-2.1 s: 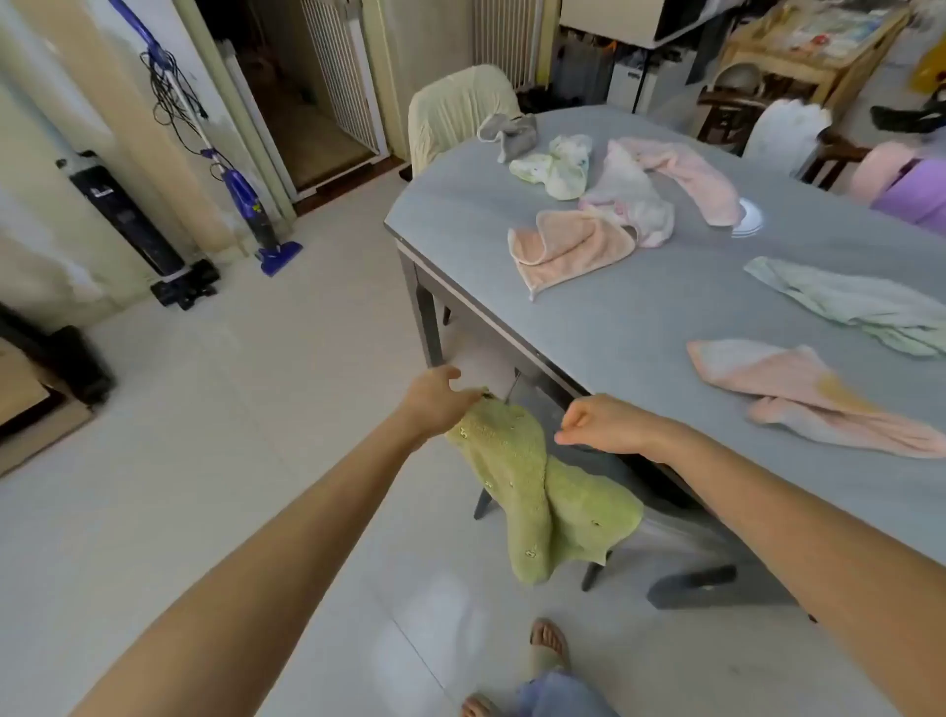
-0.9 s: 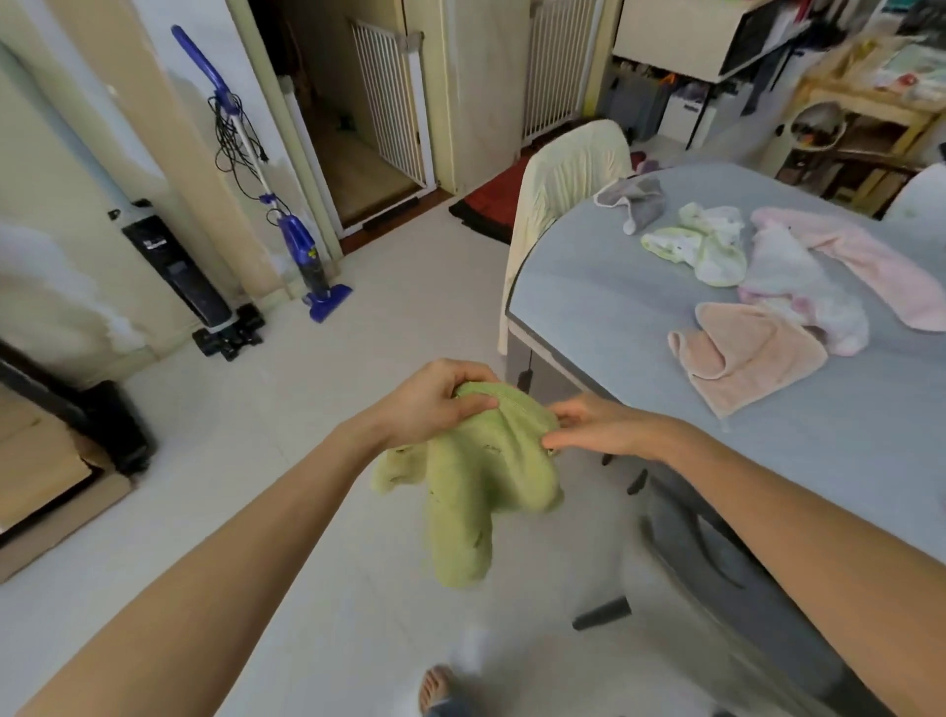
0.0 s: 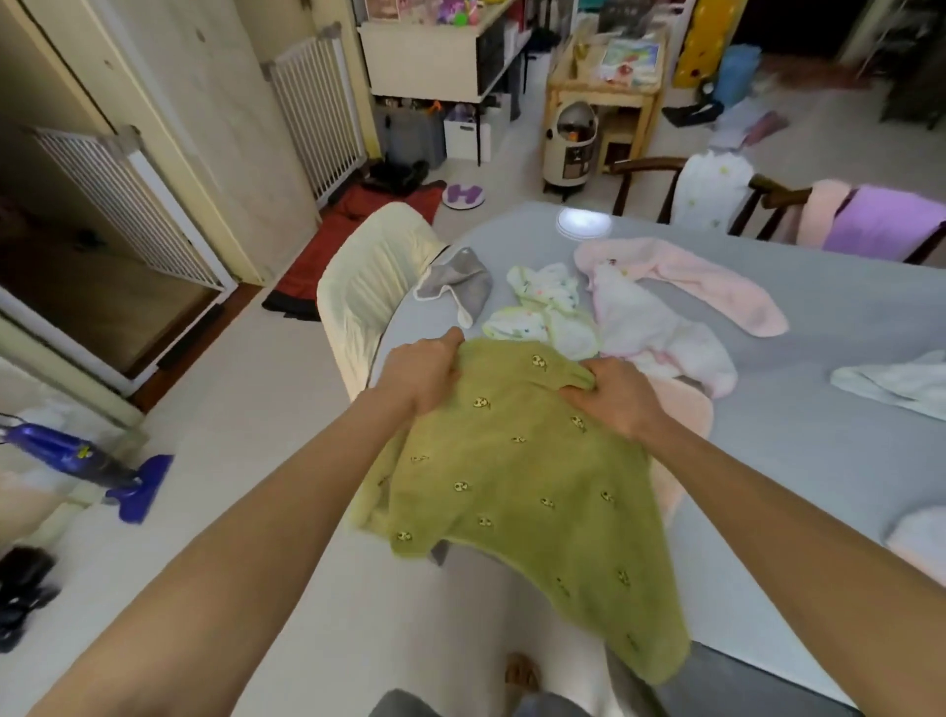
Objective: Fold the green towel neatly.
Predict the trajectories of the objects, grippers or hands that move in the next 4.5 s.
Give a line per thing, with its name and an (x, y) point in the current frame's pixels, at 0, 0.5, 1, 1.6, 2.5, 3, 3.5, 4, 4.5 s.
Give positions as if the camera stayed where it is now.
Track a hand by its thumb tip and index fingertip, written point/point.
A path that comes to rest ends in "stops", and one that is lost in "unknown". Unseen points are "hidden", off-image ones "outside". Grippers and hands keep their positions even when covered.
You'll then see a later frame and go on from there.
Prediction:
green embroidered towel: (525, 473) (514, 431) (510, 410) (554, 418) (655, 443) (710, 486) (721, 498) (711, 487) (652, 477)
peach towel with white trim: (680, 421) (680, 421) (680, 421) (704, 445) (879, 465) stops
left hand: (455, 362)/(451, 349) (518, 322)/(528, 300) (591, 483)/(631, 467) (656, 458)/(665, 444) (784, 448)/(802, 440) (848, 471)/(819, 458) (799, 428)/(801, 415) (543, 407)/(537, 388) (503, 420)/(506, 428)
right hand: (556, 390)/(565, 390) (580, 342)/(583, 338) (628, 461)/(624, 431) (739, 484)/(736, 465) (809, 473)/(793, 472) (927, 553)/(945, 547) (906, 499)/(928, 480) (565, 443)/(570, 439) (472, 504)/(493, 481)

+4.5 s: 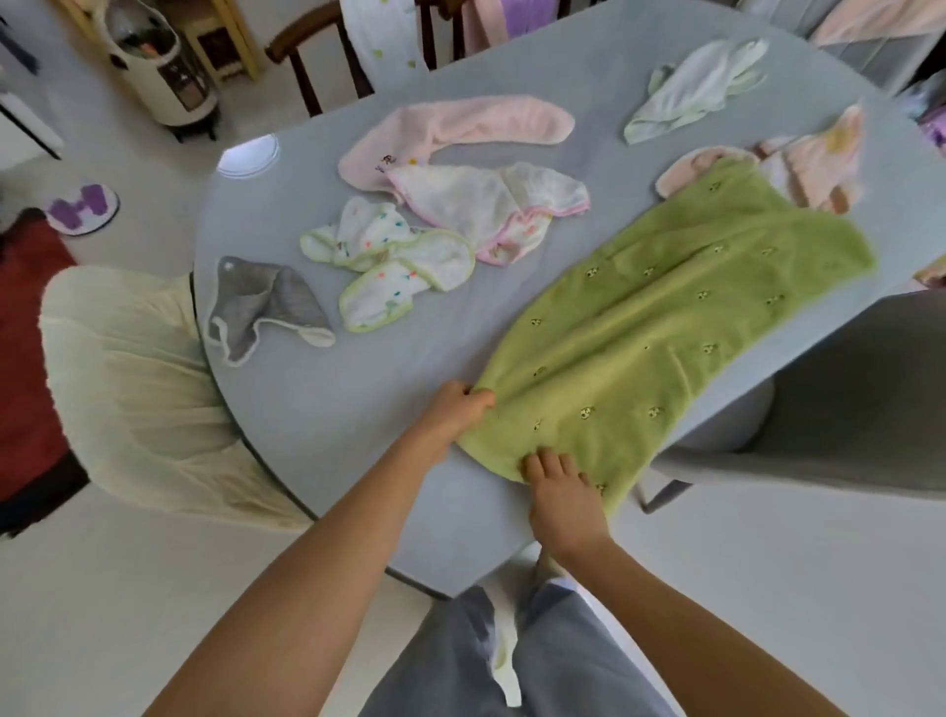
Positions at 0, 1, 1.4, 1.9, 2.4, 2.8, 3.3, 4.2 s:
green embroidered towel: (665, 325) (642, 338) (567, 381) (553, 398) (623, 359) (664, 314) (660, 318) (720, 275)
left hand: (492, 403)/(501, 406) (430, 386)/(422, 367) (348, 413)/(364, 382) (389, 354)/(392, 342) (598, 232)/(593, 201) (661, 179)/(644, 186) (672, 212)/(664, 218) (675, 157)/(674, 162)
right hand: (543, 498)/(530, 458) (568, 416)/(588, 445) (447, 537)/(456, 547) (468, 466)/(477, 487) (723, 308)/(721, 327) (775, 275)/(778, 287) (757, 295)/(767, 299) (869, 224)/(878, 222)

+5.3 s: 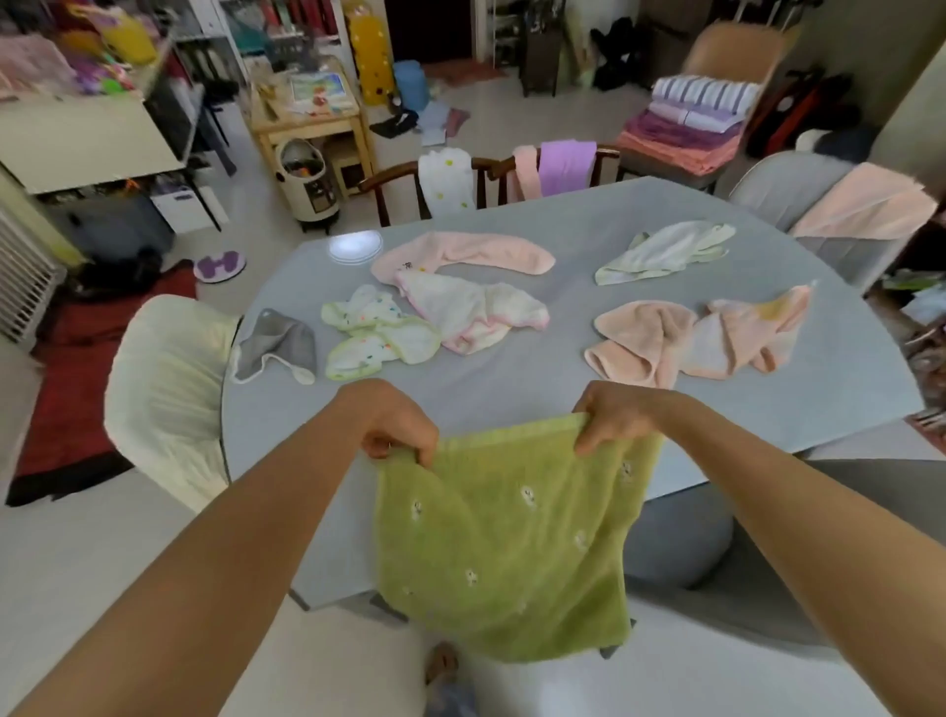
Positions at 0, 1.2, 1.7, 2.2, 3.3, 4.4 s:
green embroidered towel: (510, 540) (453, 406) (454, 421) (454, 437) stops
left hand: (420, 468)/(411, 467) (374, 347)/(375, 334) (386, 445)/(387, 420) (366, 522)/(387, 493) (489, 471)/(472, 416) (423, 424)/(394, 403)
right hand: (583, 456)/(579, 455) (521, 342)/(506, 334) (536, 415)/(517, 405) (565, 471)/(534, 448) (547, 451)/(557, 450) (525, 415)/(557, 395)

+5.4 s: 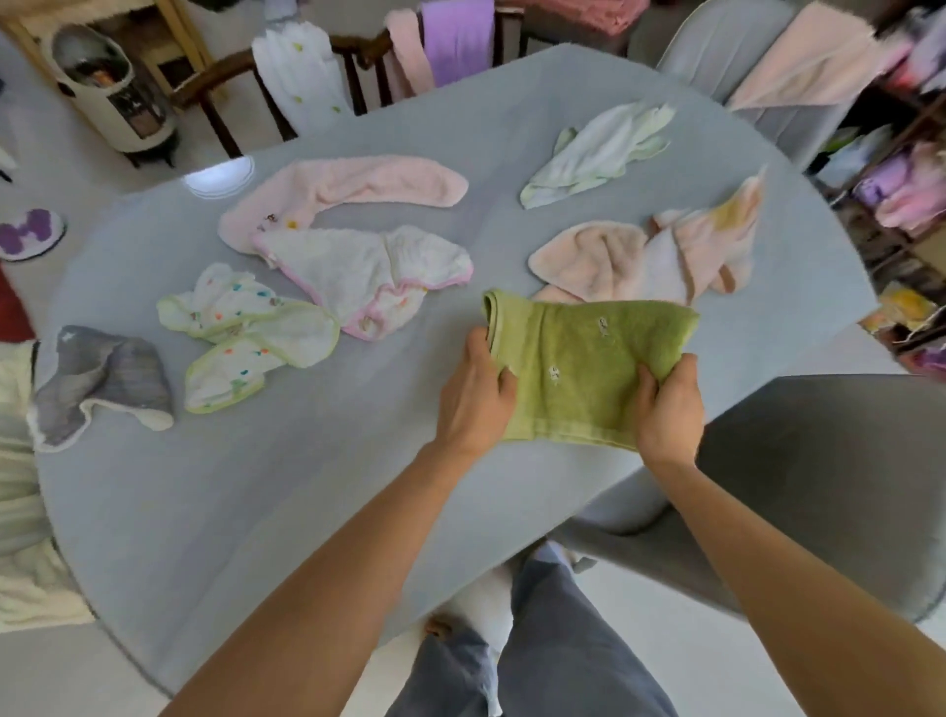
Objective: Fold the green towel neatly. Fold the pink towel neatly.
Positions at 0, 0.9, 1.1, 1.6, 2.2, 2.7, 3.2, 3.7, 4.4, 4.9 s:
green embroidered towel: (581, 370) (779, 322) (762, 335) (739, 320) stops
pink and white towel with yellow spot: (707, 251) (707, 251) (711, 232) (648, 239) (628, 244) (630, 247) (663, 234) (627, 199) (357, 473) (349, 477)
peach towel with white trim: (588, 262) (588, 262) (588, 262) (582, 273) (564, 306) stops
left hand: (502, 366)/(488, 341) (797, 260)/(778, 262) (734, 260)/(740, 238) (644, 277)/(621, 261) (756, 355)/(725, 283) (601, 264)/(610, 248) (662, 249)/(642, 231) (617, 159)/(623, 160) (244, 494)/(252, 461) (241, 543)/(247, 522)
right hand: (651, 368)/(664, 376) (804, 272)/(823, 244) (792, 285)/(810, 271) (742, 287)/(769, 268) (771, 276)/(775, 249) (650, 289)/(657, 264) (700, 219)/(677, 224) (656, 255)/(657, 218) (406, 443)/(414, 431) (444, 477)/(423, 467)

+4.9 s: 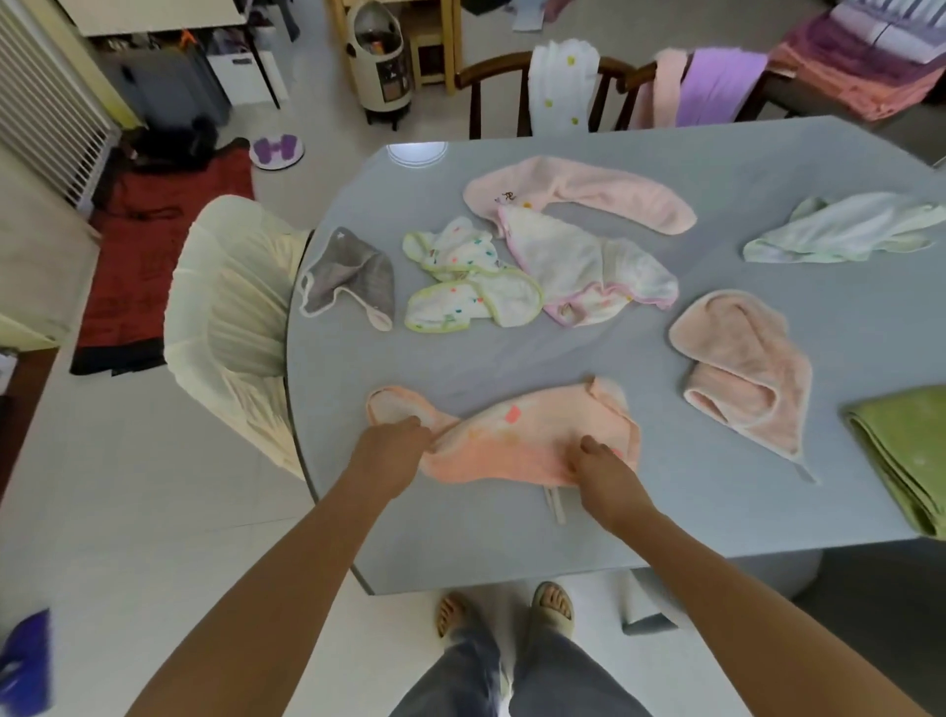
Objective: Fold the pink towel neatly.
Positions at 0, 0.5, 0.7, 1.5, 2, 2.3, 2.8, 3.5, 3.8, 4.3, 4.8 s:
pink and white towel with yellow spot: (510, 436) (521, 435) (515, 428) (535, 459) (522, 291) (519, 402) (525, 465) (528, 455) (522, 458) (560, 450) (574, 451)
left hand: (417, 450)/(423, 436) (436, 432)/(425, 421) (440, 403)/(424, 415) (413, 405)/(396, 388) (395, 336)/(400, 324) (416, 486)/(409, 467) (520, 457)/(511, 435) (604, 421)/(582, 427) (659, 368)/(634, 400) (666, 376)/(666, 378) (589, 364)/(599, 346)
right hand: (595, 473)/(574, 456) (616, 398)/(643, 390) (664, 372)/(666, 377) (668, 394)/(666, 398) (712, 287)/(680, 258) (672, 441)/(624, 413) (662, 464)/(666, 443) (675, 445)/(676, 430) (656, 435)/(644, 420) (731, 450)/(727, 462) (681, 424)/(690, 434)

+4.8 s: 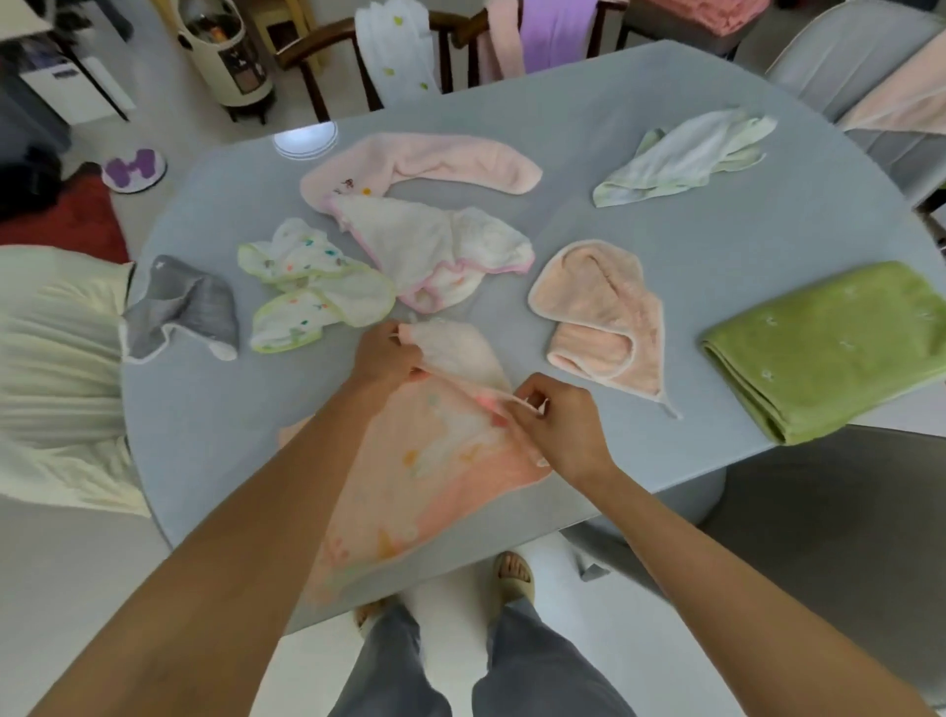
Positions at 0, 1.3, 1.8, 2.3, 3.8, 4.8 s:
pink and white towel with yellow spot: (421, 451) (361, 472) (349, 470) (354, 432) (471, 439) (499, 392)
left hand: (418, 358)/(426, 337) (280, 440)/(275, 439) (272, 460)/(258, 454) (276, 343)/(273, 333) (427, 411)/(409, 406) (407, 386)/(415, 390)
right hand: (506, 402)/(516, 410) (312, 580)/(293, 536) (313, 617)/(307, 592) (445, 400)/(439, 404) (631, 391)/(604, 375) (586, 430)/(578, 433)

